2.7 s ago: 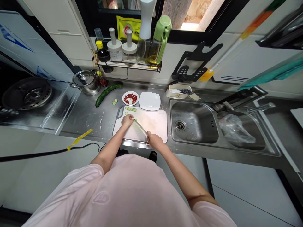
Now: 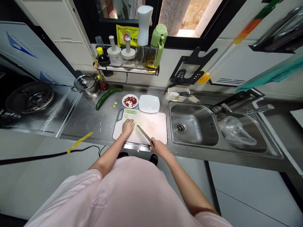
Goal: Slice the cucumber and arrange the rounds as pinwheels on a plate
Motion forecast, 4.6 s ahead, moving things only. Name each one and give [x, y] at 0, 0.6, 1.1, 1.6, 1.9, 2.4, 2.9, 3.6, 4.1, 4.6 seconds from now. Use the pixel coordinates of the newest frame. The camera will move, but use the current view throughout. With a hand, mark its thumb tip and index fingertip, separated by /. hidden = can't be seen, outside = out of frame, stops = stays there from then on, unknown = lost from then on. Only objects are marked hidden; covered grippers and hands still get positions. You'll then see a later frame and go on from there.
kitchen knife: [146, 136] [150, 129] [151, 129] [151, 128] [151, 129] [151, 128] [151, 128] [146, 131] stops
cucumber slice: [134, 123] [134, 122] [126, 116] [126, 117] hidden hidden hidden [126, 116] stops
cucumber slice: [135, 113] [135, 113] [135, 113] [135, 113] [135, 113] [135, 112] [136, 116] [137, 120] stops
left hand: [133, 123]/[134, 120] [133, 122]/[133, 122] [125, 117]/[126, 116] [124, 117]/[125, 117] [126, 116]/[127, 115] [135, 114]/[135, 111] [135, 116]/[136, 115] [135, 119]/[135, 117] stops
right hand: [151, 143]/[152, 143] [153, 139]/[154, 139] [154, 138]/[155, 138] [154, 138]/[155, 138] [154, 138]/[155, 138] [154, 138]/[154, 138] [154, 138]/[155, 138] [150, 139]/[151, 139] stops

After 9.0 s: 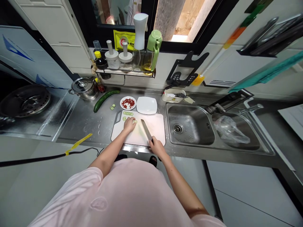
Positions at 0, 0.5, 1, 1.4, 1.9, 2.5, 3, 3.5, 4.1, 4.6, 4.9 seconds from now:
cucumber slice: [135, 122] [135, 122] [133, 122] [125, 120] [124, 120] hidden hidden hidden [124, 119] hidden hidden
cucumber slice: [132, 114] [132, 114] [132, 114] [132, 114] [132, 114] [132, 114] [132, 114] [135, 119] [135, 122] stops
left hand: [135, 122]/[135, 120] [135, 122]/[135, 121] [132, 122]/[132, 121] [124, 121]/[123, 119] [122, 121]/[123, 120] [130, 116]/[131, 113] [130, 115]/[131, 113] [133, 120]/[133, 118] stops

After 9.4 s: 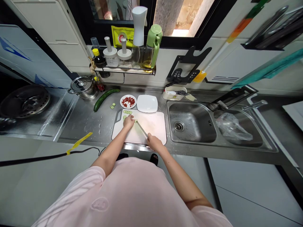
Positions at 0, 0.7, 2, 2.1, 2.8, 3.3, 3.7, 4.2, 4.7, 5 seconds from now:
kitchen knife: [143, 131] [144, 132] [150, 128] stops
cucumber slice: [136, 121] [136, 121] [136, 121] [137, 120] [125, 122] [124, 121] hidden hidden hidden hidden
cucumber slice: [131, 112] [131, 112] [131, 112] [131, 112] [131, 112] [131, 112] [131, 112] [130, 112] [130, 112] [135, 118]
left hand: [133, 120]/[133, 118] [133, 120]/[134, 118] [136, 121]/[136, 121] [136, 121]/[136, 121] [124, 122]/[125, 121] [123, 121]/[123, 121] [127, 115]/[128, 113] [130, 113]/[130, 112] [129, 113]/[130, 113] [133, 118]/[134, 116]

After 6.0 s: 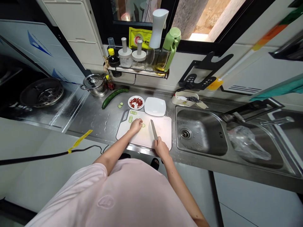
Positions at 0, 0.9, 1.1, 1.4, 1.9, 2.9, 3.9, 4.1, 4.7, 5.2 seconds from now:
kitchen knife: [154, 131] [149, 136] [149, 136] [149, 136] [147, 135] [147, 134] [148, 134] [148, 136] [148, 137] [149, 138]
right hand: [156, 141]/[157, 141] [152, 144]/[153, 146] [152, 145]/[153, 146] [152, 146]/[152, 146] [150, 144]/[151, 144] [151, 144]/[151, 144] [151, 145]/[151, 145] [151, 145]/[151, 145] [151, 146]/[152, 146] [152, 149]/[153, 150]

